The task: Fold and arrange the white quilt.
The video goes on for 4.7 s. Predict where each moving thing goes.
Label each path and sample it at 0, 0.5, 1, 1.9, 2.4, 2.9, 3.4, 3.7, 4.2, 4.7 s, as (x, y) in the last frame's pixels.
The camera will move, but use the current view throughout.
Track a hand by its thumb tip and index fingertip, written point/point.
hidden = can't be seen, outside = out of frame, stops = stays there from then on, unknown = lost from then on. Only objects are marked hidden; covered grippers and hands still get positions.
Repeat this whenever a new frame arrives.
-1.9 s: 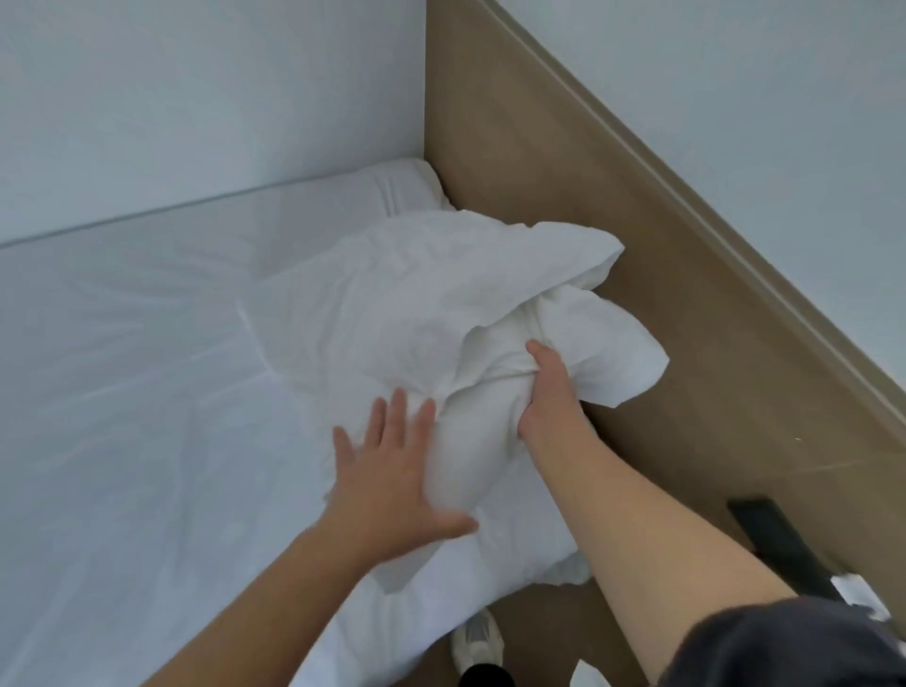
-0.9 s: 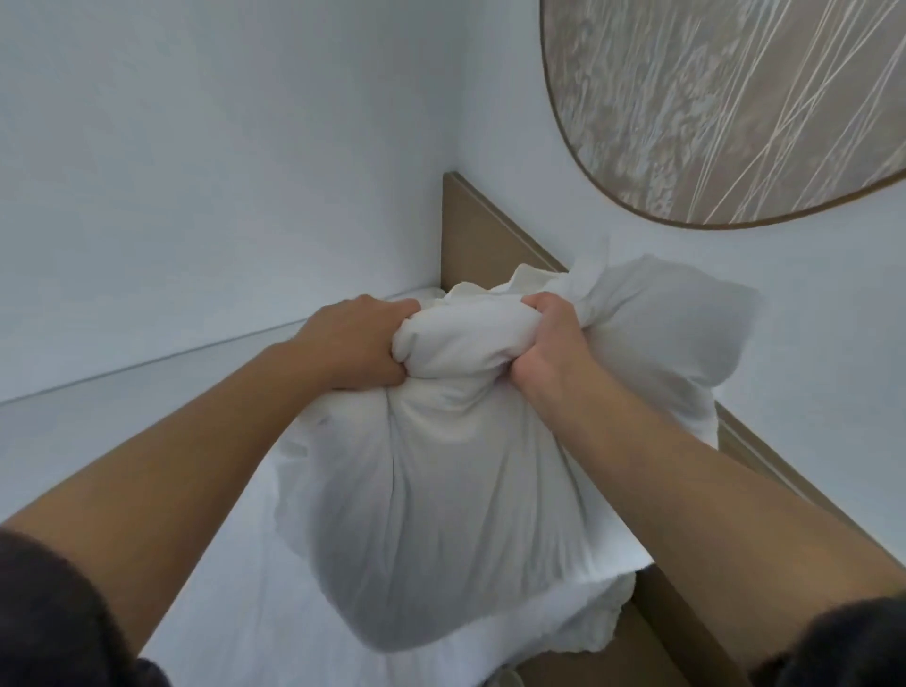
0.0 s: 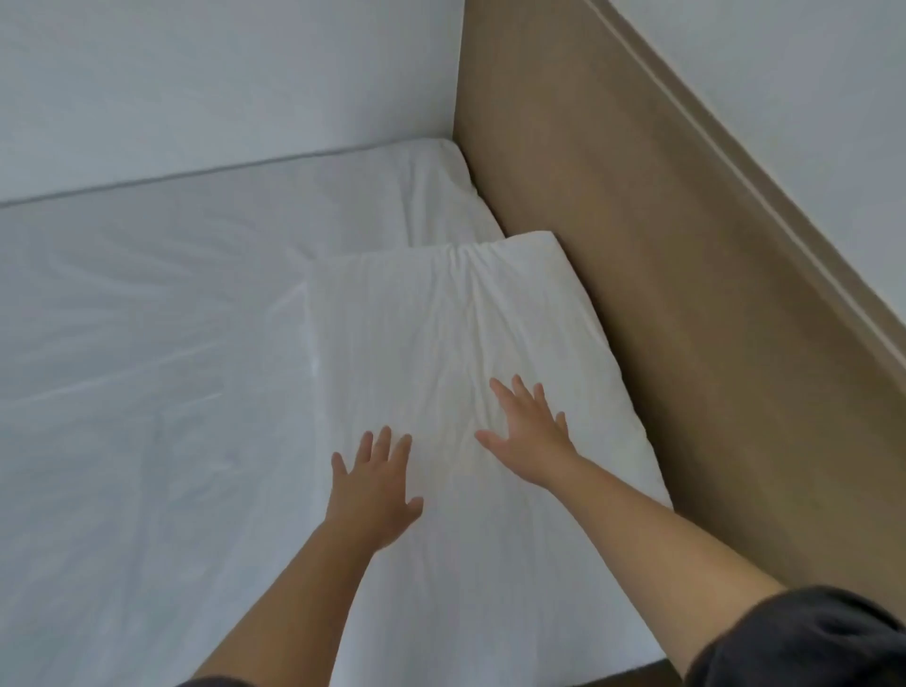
flat white pillow: (474, 453) (474, 453) (465, 432) (462, 420) (462, 415) (469, 413) (478, 321) (468, 332) (446, 324) (446, 324)
left hand: (421, 489)/(405, 425) (421, 492)/(367, 444) (375, 421)/(336, 439) unknown
right hand: (478, 425)/(496, 374) (520, 462)/(547, 421) (549, 399)/(590, 397) (537, 408)/(574, 394) (546, 405)/(559, 408) (552, 407)/(565, 397) (567, 240)/(580, 232) (524, 305)/(549, 272) (495, 352)/(502, 318) (540, 472)/(552, 436)

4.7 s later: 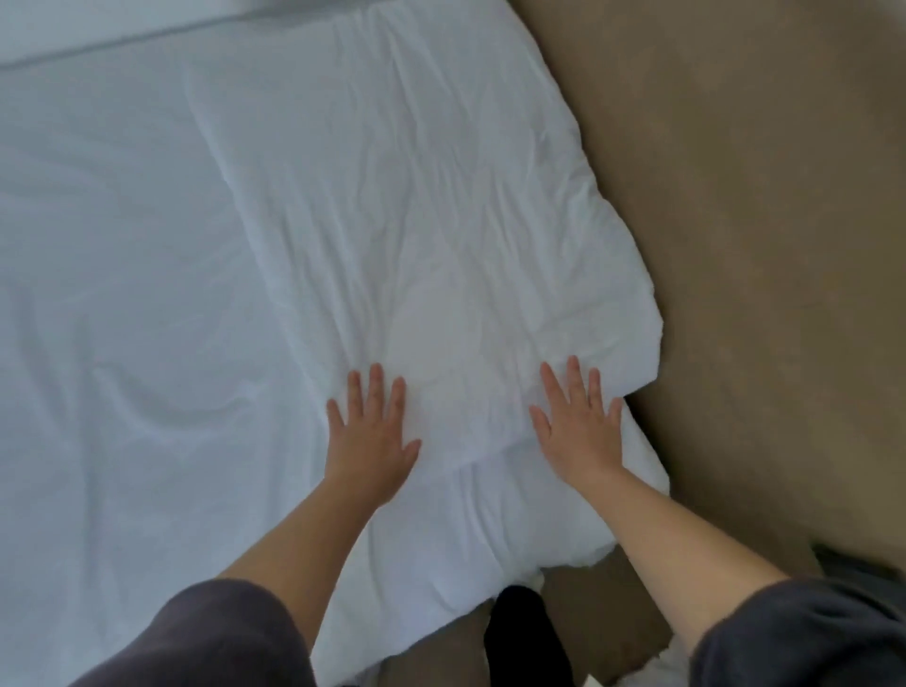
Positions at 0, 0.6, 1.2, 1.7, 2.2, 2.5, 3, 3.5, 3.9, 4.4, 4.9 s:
white flanged pillow: hidden outside outside outside outside outside outside outside outside outside (573, 542)
left hand: (418, 429)/(394, 371) outside outside outside outside outside outside outside outside unknown
right hand: (537, 404)/(552, 362) outside outside outside outside outside outside outside outside unknown

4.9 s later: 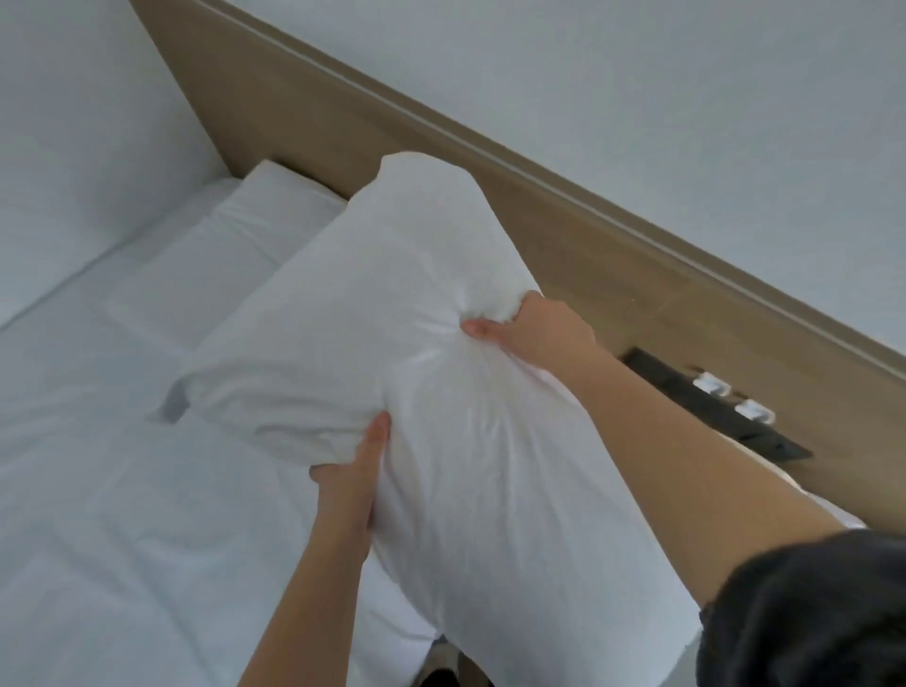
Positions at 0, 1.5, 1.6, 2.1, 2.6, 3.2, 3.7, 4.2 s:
white flanged pillow: (446, 397) (307, 283) stops
left hand: (384, 410)/(332, 447) (376, 375)/(329, 349) (374, 388)/(327, 356) (508, 549)/(480, 486) outside/(665, 685) outside outside outside
right hand: (463, 320)/(512, 317) (403, 325)/(404, 291) (419, 340)/(419, 304) (598, 547)/(606, 528) outside outside outside outside

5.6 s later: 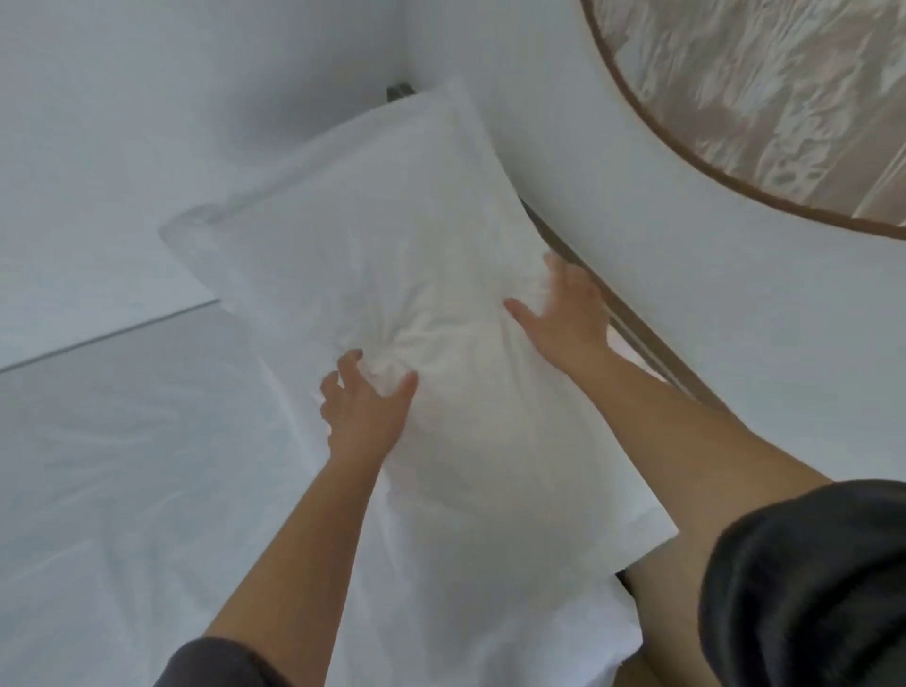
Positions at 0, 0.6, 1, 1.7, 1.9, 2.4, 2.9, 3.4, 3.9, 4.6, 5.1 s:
white flanged pillow: (446, 354) (446, 378) (451, 383) (454, 416) stops
left hand: (409, 374)/(364, 360) (442, 424)/(371, 415) (455, 411)/(392, 398) outside/(653, 656) outside outside outside outside outside outside outside
right hand: (508, 299)/(545, 265) (527, 367)/(552, 346) (581, 354)/(579, 358) outside outside outside outside outside outside outside outside

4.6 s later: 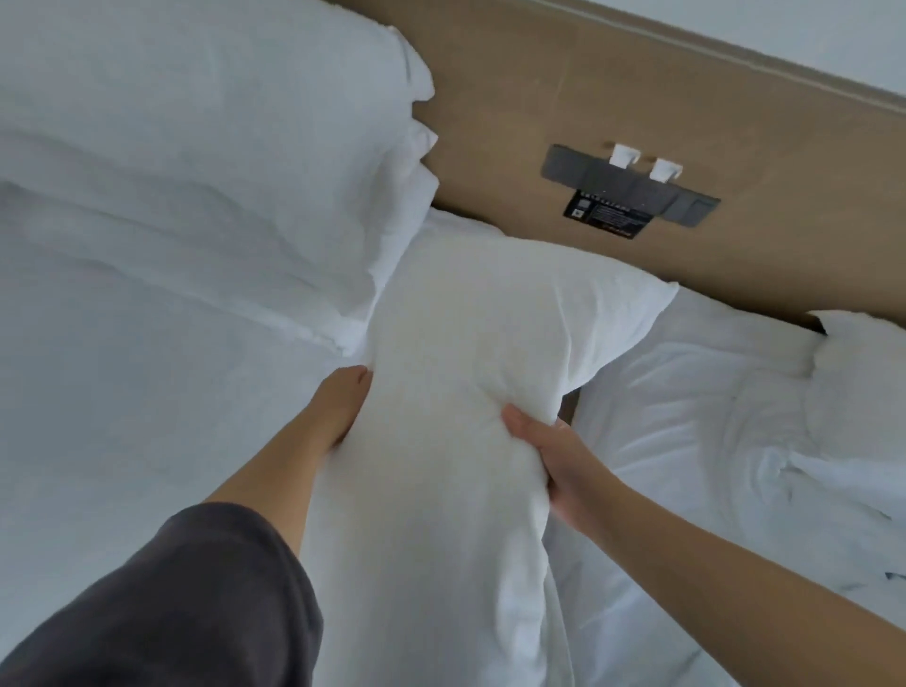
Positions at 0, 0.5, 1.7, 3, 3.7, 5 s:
plump white pillow: (446, 425) (238, 466) hidden hidden hidden (413, 338)
white flanged pillow: (861, 404) (861, 404) (861, 404) outside (728, 396) (771, 384)
left hand: (371, 378)/(371, 400) (130, 407)/(142, 422) (742, 411)/(734, 378) outside/(832, 395) (628, 345)/(608, 335) (539, 381)/(514, 365)
right hand: (497, 411)/(486, 401) (254, 495)/(274, 510) (798, 427)/(829, 409) outside/(895, 427) (802, 428)/(831, 406) (780, 436)/(811, 441)

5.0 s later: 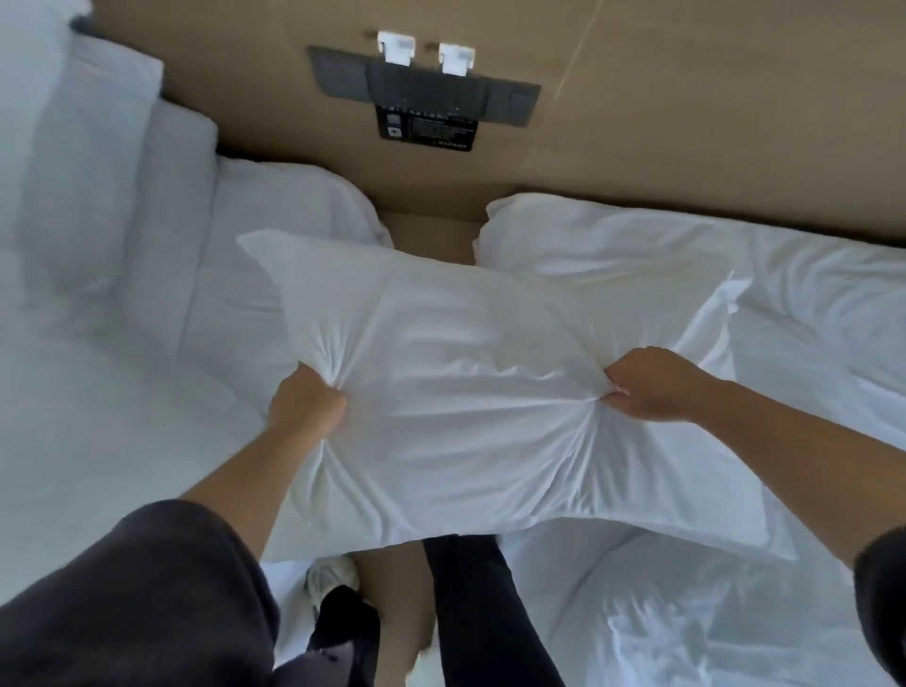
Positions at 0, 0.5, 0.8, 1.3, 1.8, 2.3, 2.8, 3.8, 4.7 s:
white flanged pillow: (495, 404) outside outside outside (102, 432) (102, 432) hidden hidden hidden
white quilt: (708, 616) (708, 616) (708, 616) (708, 616) (708, 616) (708, 616) (708, 616) (774, 495) (714, 561)
left hand: (320, 394)/(297, 375) outside outside outside (62, 573)/(11, 509) (497, 511)/(519, 447) (618, 452)/(658, 420) (637, 319)/(625, 322) (611, 487)/(626, 486)
right hand: (602, 392)/(626, 398) (163, 588)/(169, 596) outside outside (174, 516)/(156, 439) (576, 523)/(617, 473) (678, 519)/(734, 495) (630, 454)/(626, 451) (635, 583)/(680, 588)

